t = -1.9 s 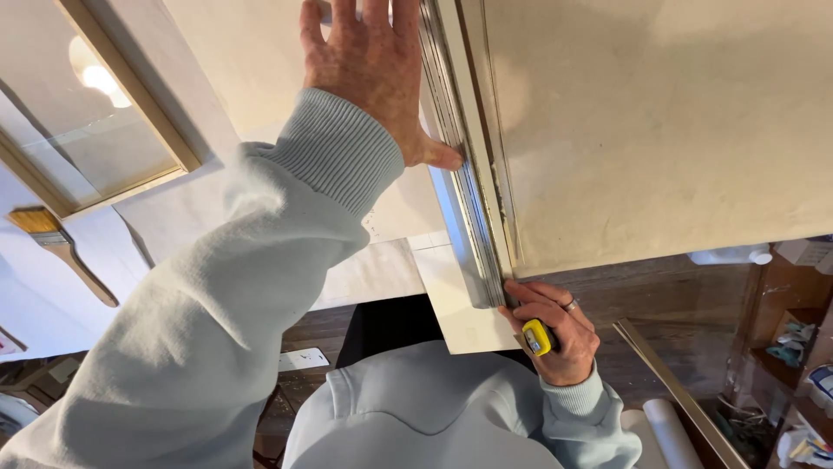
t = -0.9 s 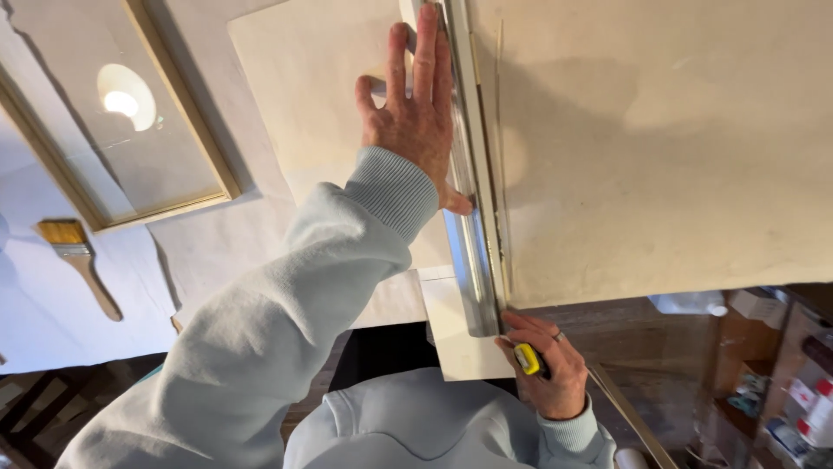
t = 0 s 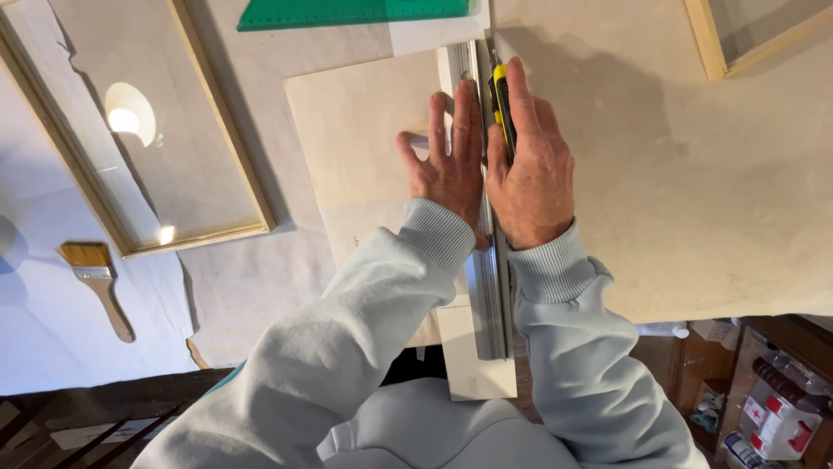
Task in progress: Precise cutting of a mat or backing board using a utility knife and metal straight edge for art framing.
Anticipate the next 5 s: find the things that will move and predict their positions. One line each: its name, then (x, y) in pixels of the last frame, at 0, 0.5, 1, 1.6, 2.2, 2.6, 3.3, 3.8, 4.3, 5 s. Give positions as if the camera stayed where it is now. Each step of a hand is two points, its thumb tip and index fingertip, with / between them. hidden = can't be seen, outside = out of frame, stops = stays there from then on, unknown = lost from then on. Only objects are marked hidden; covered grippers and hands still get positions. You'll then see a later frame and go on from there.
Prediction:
yellow and black utility knife: (501, 102) (490, 99) (486, 105) (485, 108) (485, 113) (489, 121) (490, 139) (491, 152) (496, 169) (498, 189)
left hand: (479, 232)/(478, 101) (473, 201)/(477, 104) (463, 148)/(475, 97) (467, 161)/(474, 94) (470, 185)/(471, 86) (469, 172)/(472, 84) (462, 135)/(469, 76) (450, 138)/(468, 74) (459, 178)/(472, 71) (476, 209)/(466, 69)
right hand: (500, 134)/(514, 63) (494, 135)/(500, 61) (488, 139)/(498, 70) (488, 146)/(495, 78) (489, 149)/(495, 81) (487, 148)/(499, 92) (487, 170)/(500, 114) (481, 187)/(501, 128) (493, 193)/(506, 146) (497, 217)/(511, 167)

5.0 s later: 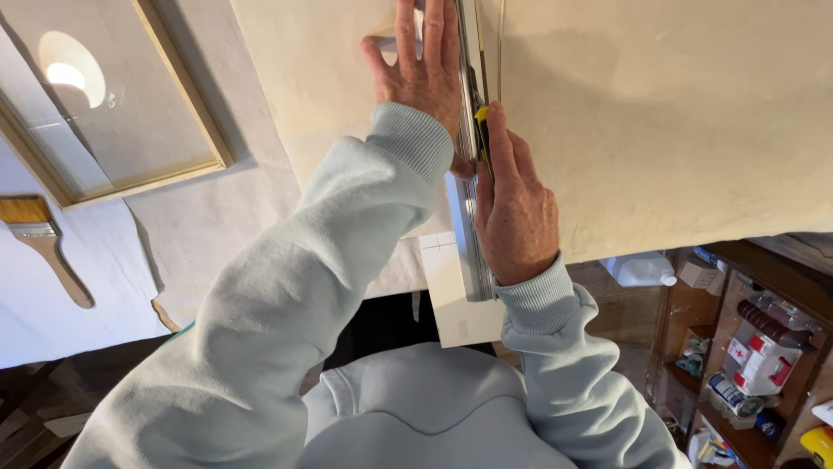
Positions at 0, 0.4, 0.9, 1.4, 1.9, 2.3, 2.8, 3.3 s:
yellow and black utility knife: (483, 135) (486, 148) (487, 164) (493, 182) (495, 192) (498, 199) (505, 210) (505, 213)
right hand: (483, 169)/(497, 108) (486, 180)/(500, 120) (487, 195)/(504, 139) (492, 212)/(510, 157) (496, 224)/(512, 169) (500, 233)/(518, 180) (506, 241)/(526, 188) (507, 243)/(525, 192)

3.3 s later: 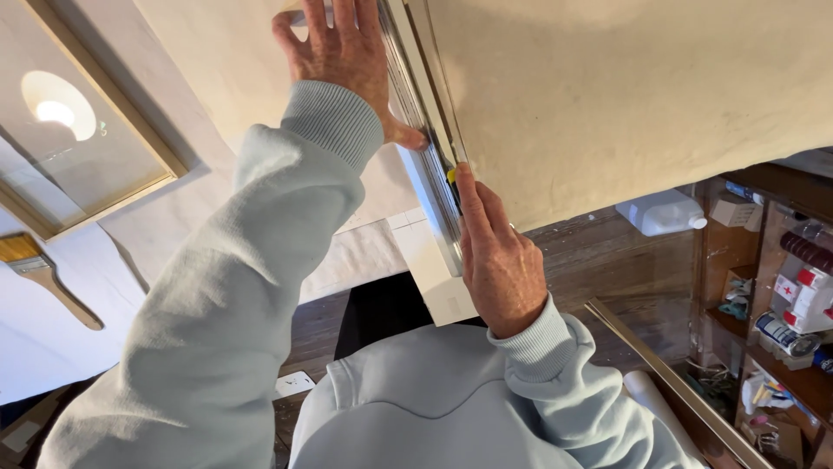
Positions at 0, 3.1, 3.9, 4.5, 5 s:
yellow and black utility knife: (454, 191) (486, 262) (508, 128) (423, 139) (420, 151)
right hand: (464, 223)/(469, 166) (492, 285)/(498, 231) (484, 150)/(508, 103) (431, 171)/(427, 111) (431, 182)/(428, 128)

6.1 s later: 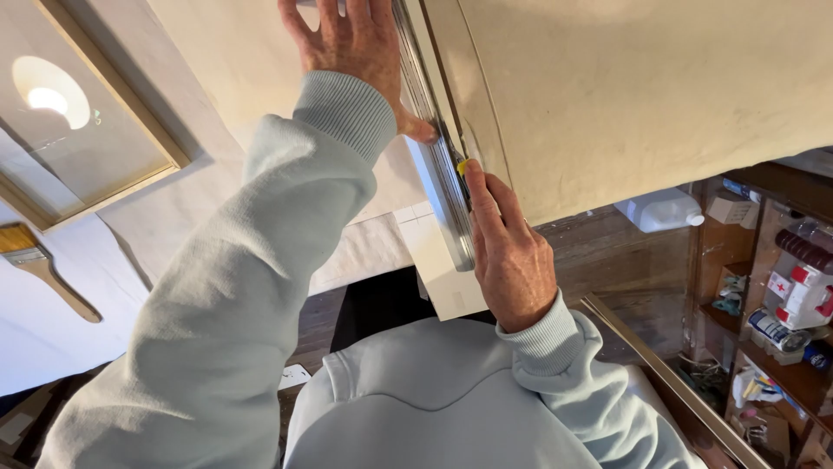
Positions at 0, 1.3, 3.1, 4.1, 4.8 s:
yellow and black utility knife: (465, 186) (598, 154) (628, 189) stops
metal straight edge: (426, 120) (419, 119) (523, 88) (523, 37) (523, 37)
board with street and dog painting: hidden hidden (453, 141) (425, 80) (512, 69)
cream paper sheet: (254, 65) (254, 65) (254, 65) (284, 102) (282, 110)
right hand: (473, 215)/(475, 163) (573, 185)/(603, 138) (547, 244)/(555, 232) (433, 192)/(449, 154) (613, 228)/(617, 188)

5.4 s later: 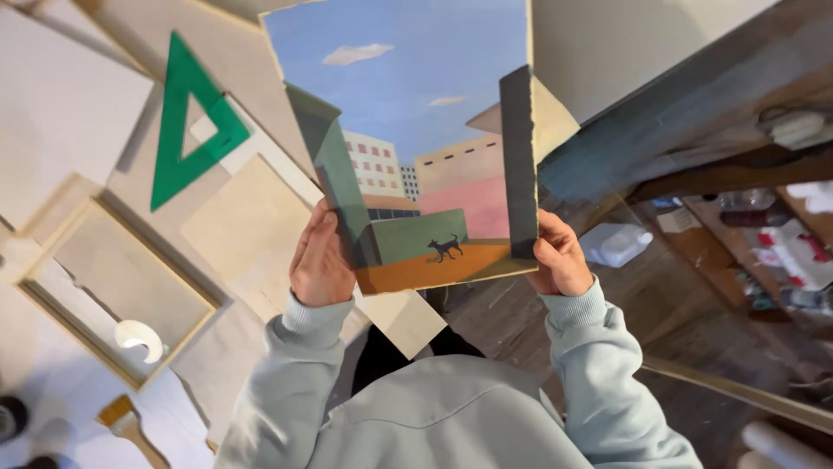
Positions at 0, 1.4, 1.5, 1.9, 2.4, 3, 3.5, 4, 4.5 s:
board with street and dog painting: (414, 143) (427, 168) (420, 172) (535, 212) (342, 208) (202, 224) (198, 212) stops
left hand: (324, 220)/(335, 197) (366, 268)/(374, 240) (369, 277)/(377, 246) (438, 298)/(438, 279) (182, 447)/(198, 379) (160, 339)/(131, 317) (160, 324)/(144, 302) (146, 312)/(135, 295) (148, 312)/(137, 296)
right hand: (538, 245)/(528, 211) (567, 209)/(557, 184) (541, 210)/(535, 195) (520, 196)/(491, 192) (362, 252)/(350, 225) (216, 254)/(203, 212) (217, 229)/(203, 184) (210, 223)/(195, 180) (216, 221)/(204, 174)

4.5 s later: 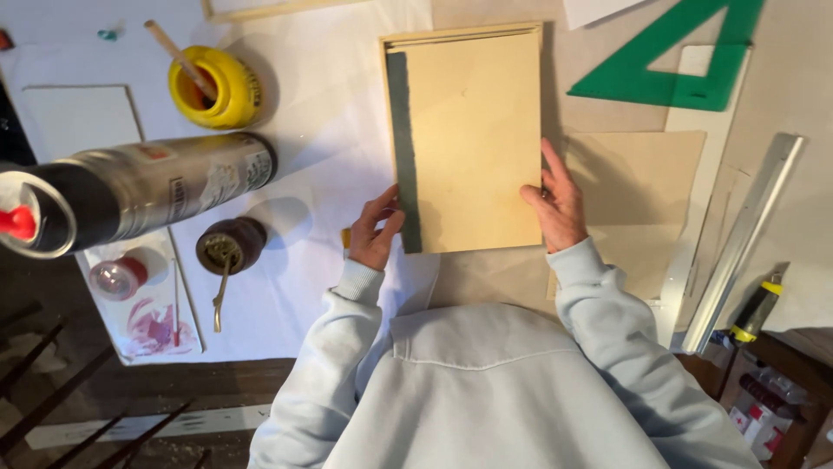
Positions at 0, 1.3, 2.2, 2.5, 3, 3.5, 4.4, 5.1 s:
board with street and dog painting: (469, 143) (463, 145) (466, 144) (472, 142) (469, 136) (470, 137) (454, 151) (448, 143)
left hand: (401, 214)/(394, 189) (400, 214)/(390, 189) (399, 217)/(389, 191) (396, 226)/(390, 200) (396, 229)/(392, 197) (397, 227)/(391, 198) (385, 192)/(379, 169) (384, 188)/(379, 165)
right hand: (525, 191)/(548, 144) (524, 189)/(543, 144) (524, 188)/(542, 147) (525, 184)/(539, 149) (523, 183)/(545, 142) (525, 181)/(548, 142) (518, 184)/(530, 148) (541, 178)/(539, 152)

